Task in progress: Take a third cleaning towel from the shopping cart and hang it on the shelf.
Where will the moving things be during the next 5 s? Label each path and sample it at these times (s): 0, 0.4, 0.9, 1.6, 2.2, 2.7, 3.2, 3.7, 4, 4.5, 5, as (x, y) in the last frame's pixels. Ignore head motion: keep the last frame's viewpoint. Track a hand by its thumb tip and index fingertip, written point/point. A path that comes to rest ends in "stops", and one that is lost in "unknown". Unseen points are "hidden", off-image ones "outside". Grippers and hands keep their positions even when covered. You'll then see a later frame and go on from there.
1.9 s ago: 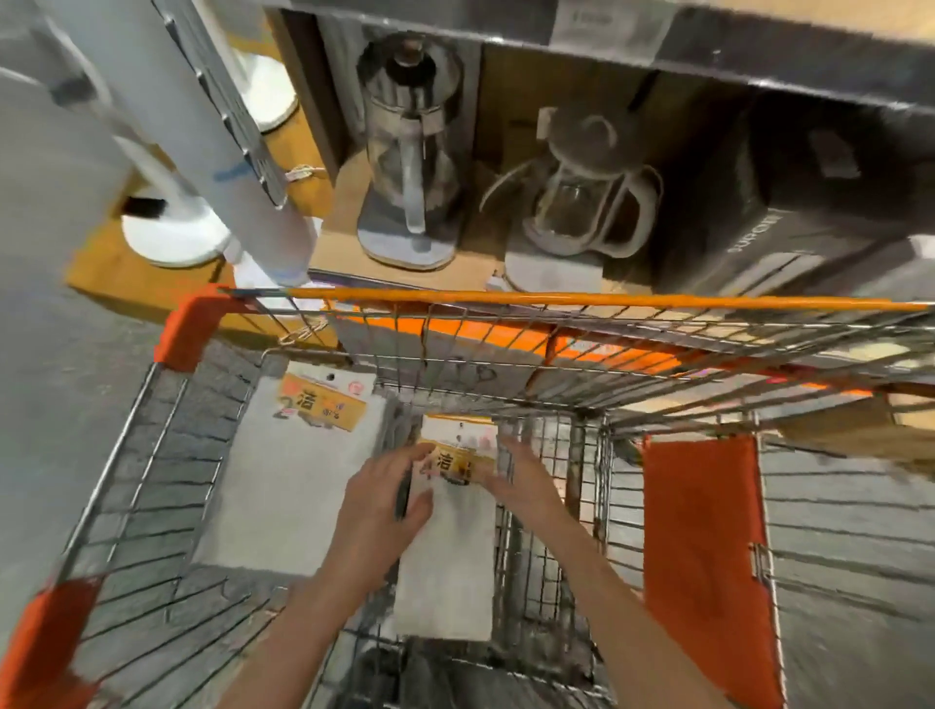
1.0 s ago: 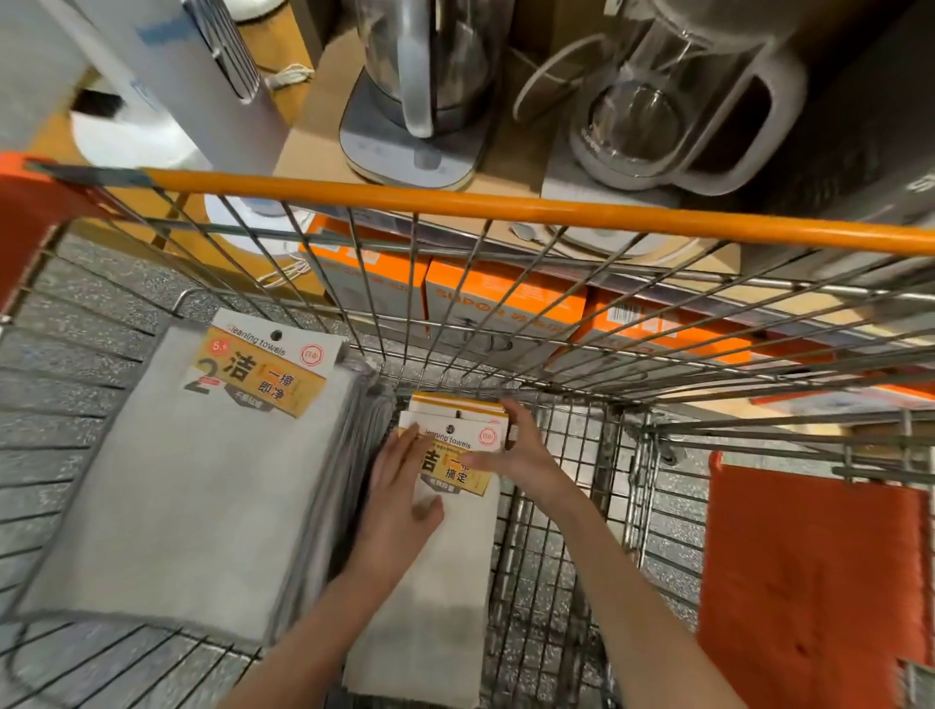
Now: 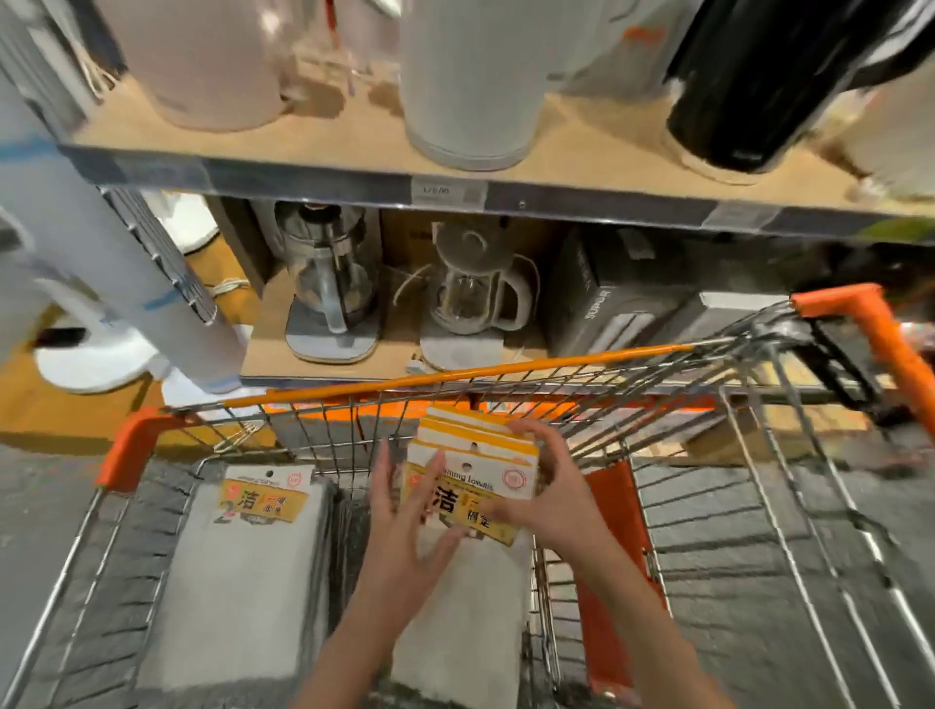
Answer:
white cleaning towel pack with yellow header: (465, 585) outside hidden hidden hidden hidden hidden hidden hidden hidden hidden
left hand: (468, 527)/(444, 454) (706, 677)/(685, 466) unknown
right hand: (481, 517)/(502, 432) (727, 634)/(852, 455) unknown

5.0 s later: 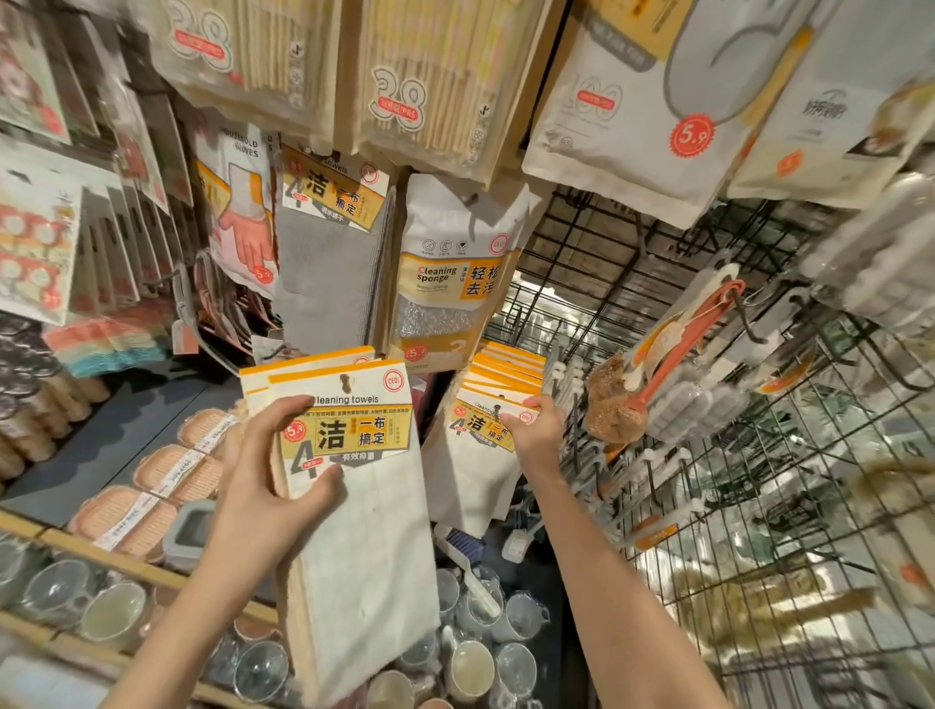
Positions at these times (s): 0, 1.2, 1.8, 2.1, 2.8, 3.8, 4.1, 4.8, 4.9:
white cleaning towel pack with yellow header: (476, 460) (485, 530) (485, 530) (485, 530) hidden hidden hidden hidden hidden
white cleaning towel pack with yellow header: (355, 523) (389, 583) (401, 569) (439, 551) (469, 474) (475, 466) (473, 467) (468, 527) (468, 527)
white cleaning towel pack with yellow header: hidden hidden (321, 544) (342, 536) (337, 526) (352, 535) (356, 536) (378, 566) (375, 566)
left hand: (346, 474)/(319, 399) (375, 504)/(336, 432) (369, 497)/(316, 431) (340, 481)/(311, 422) (328, 467)/(299, 412) (345, 486)/(321, 420) (350, 482)/(329, 423) (377, 501)/(341, 413) (375, 502)/(335, 412)
right hand: (501, 415)/(520, 407) (419, 433)/(427, 406) (466, 436)/(478, 413) (495, 457)/(508, 435) (502, 429)/(503, 410) (501, 411)/(513, 403) (504, 411)/(515, 402) (429, 416)/(418, 388) (416, 433)/(412, 399)

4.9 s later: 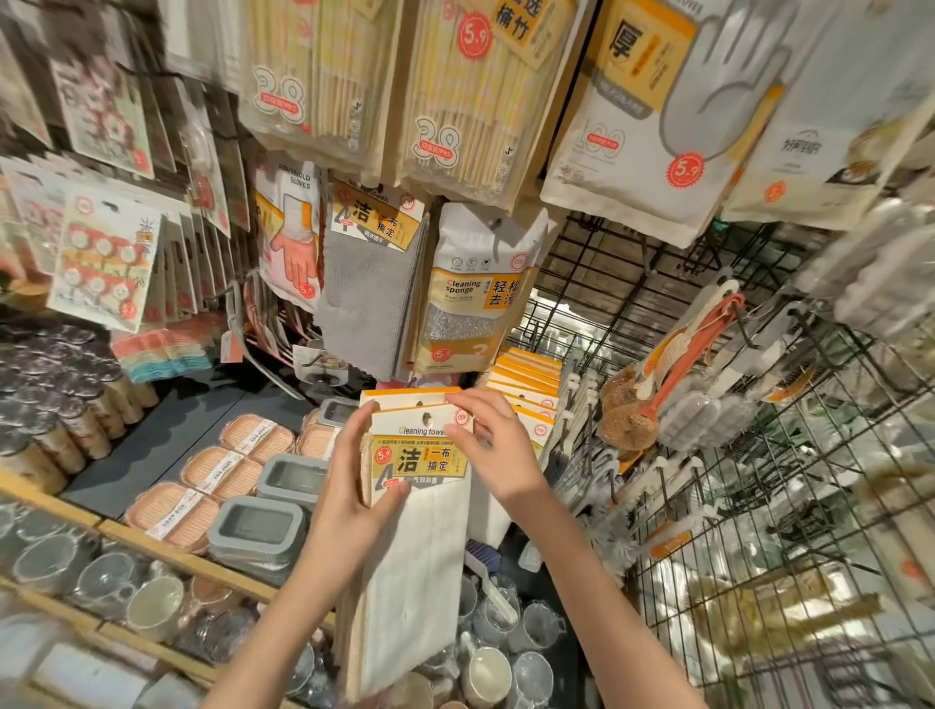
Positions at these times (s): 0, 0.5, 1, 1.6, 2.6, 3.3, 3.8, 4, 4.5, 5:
white cleaning towel pack with yellow header: (411, 538) (402, 552) (462, 536) (483, 480) (484, 463) (491, 460) (510, 507) (510, 507) hidden hidden
white cleaning towel pack with yellow header: hidden (362, 458) (372, 497) (370, 498) (370, 491) (399, 511) (429, 545) (427, 547) (485, 494) (492, 477)
left hand: (412, 481)/(379, 402) (407, 493)/(375, 433) (358, 467)/(343, 417) (349, 464)/(335, 414) (350, 463)/(341, 408) (389, 474)/(377, 409) (423, 502)/(411, 430) (421, 506)/(412, 436) (402, 483)/(423, 464) (403, 482)/(427, 467)
right hand: (445, 425)/(442, 396) (445, 453)/(451, 425) (510, 464)/(516, 444) (516, 434)/(520, 417) (523, 408)/(532, 401) (514, 428)/(524, 412) (477, 445)/(479, 419) (488, 457)/(486, 435) (518, 442)/(518, 423) (524, 432)/(530, 420)

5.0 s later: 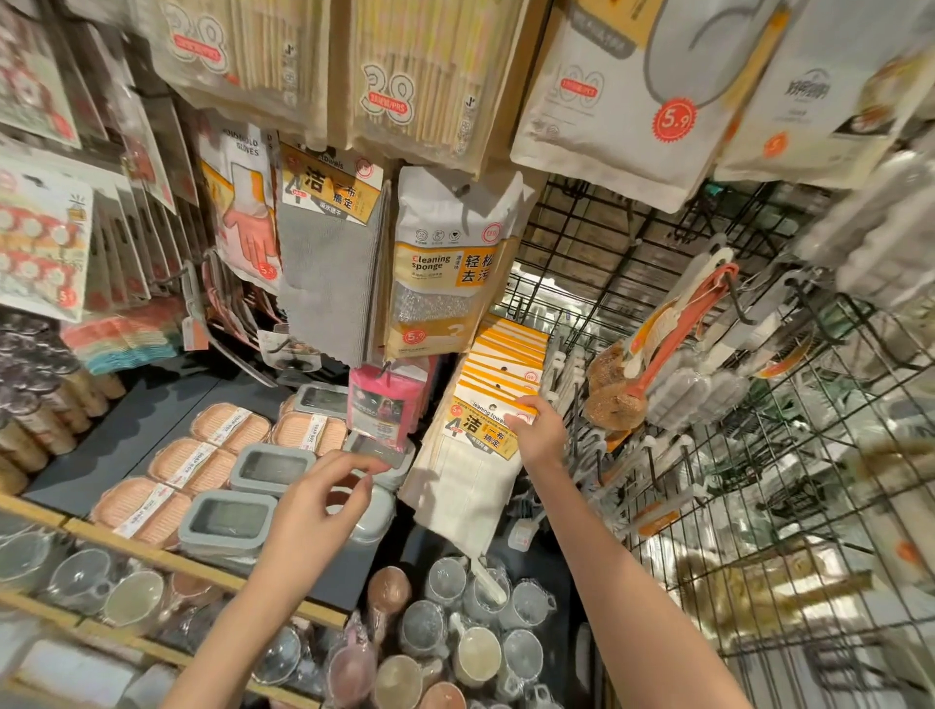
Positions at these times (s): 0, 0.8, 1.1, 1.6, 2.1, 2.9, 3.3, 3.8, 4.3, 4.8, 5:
white cleaning towel pack with yellow header: (472, 465) (480, 459) (482, 466) (483, 463) (481, 463) (479, 460) (484, 442) (484, 442) (503, 471) hidden hidden
left hand: (369, 480)/(391, 464) (455, 459)/(480, 431) (481, 446)/(497, 401) (501, 466)/(506, 384) (503, 465)/(493, 382) (499, 473)/(485, 400) (505, 456)/(487, 380) (514, 446)/(495, 398) (373, 512)/(372, 467) unknown
right hand: (505, 417)/(511, 405) (514, 413)/(525, 406) (513, 411)/(524, 407) (518, 410)/(524, 408) (523, 411)/(521, 400) (521, 420)/(520, 411) (514, 423)/(524, 396) (517, 439)/(531, 401) (402, 483)/(394, 436) unknown

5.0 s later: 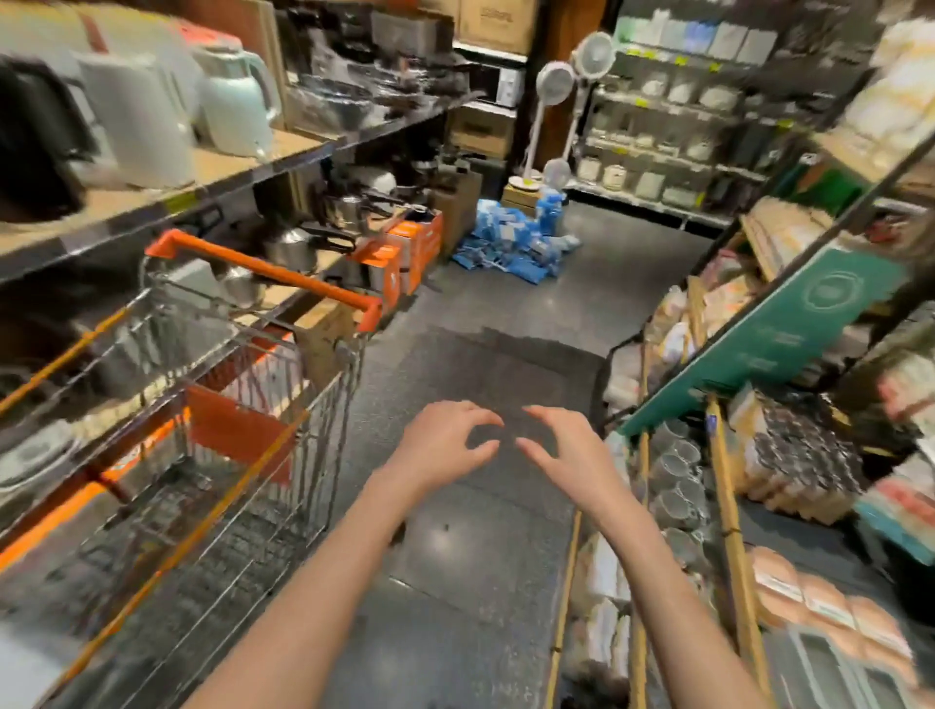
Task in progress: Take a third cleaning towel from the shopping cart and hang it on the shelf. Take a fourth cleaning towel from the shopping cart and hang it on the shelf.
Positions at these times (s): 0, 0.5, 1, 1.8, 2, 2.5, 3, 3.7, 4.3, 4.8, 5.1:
left hand: (498, 440)/(502, 419) (160, 398)/(165, 380) outside outside outside outside outside outside outside outside outside
right hand: (516, 437)/(524, 401) (200, 387)/(215, 365) outside outside outside outside outside outside outside outside (11, 363)/(28, 295)

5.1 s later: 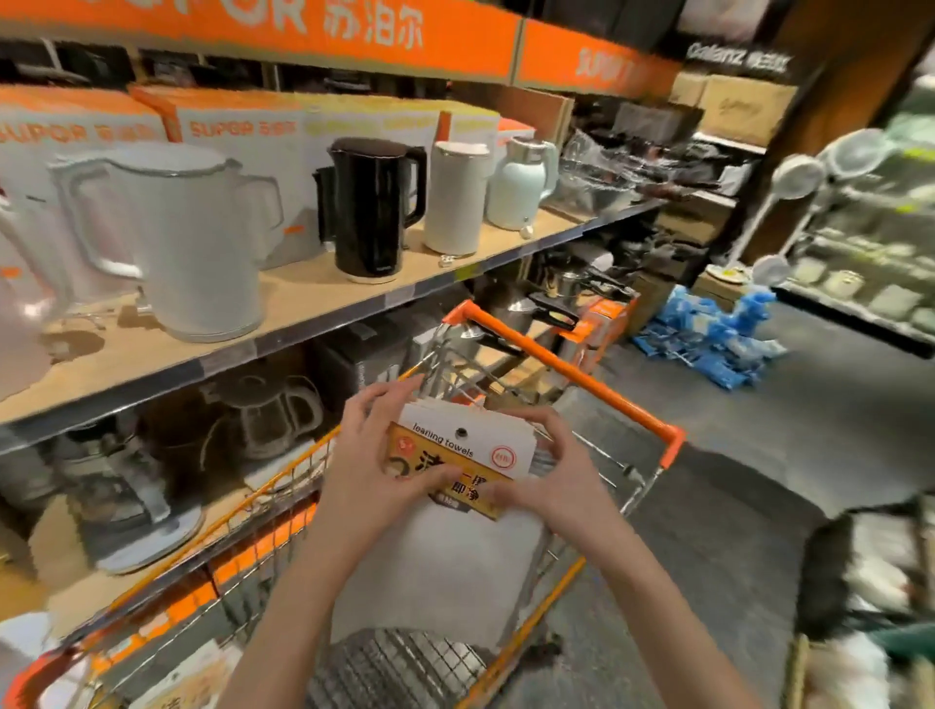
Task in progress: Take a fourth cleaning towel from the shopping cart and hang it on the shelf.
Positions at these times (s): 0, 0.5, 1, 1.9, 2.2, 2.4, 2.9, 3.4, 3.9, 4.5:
gray-edged cleaning towel pack: (441, 529) outside hidden hidden hidden hidden hidden hidden hidden hidden
left hand: (462, 474)/(428, 374) outside/(866, 403) unknown
right hand: (480, 496)/(501, 419) outside unknown

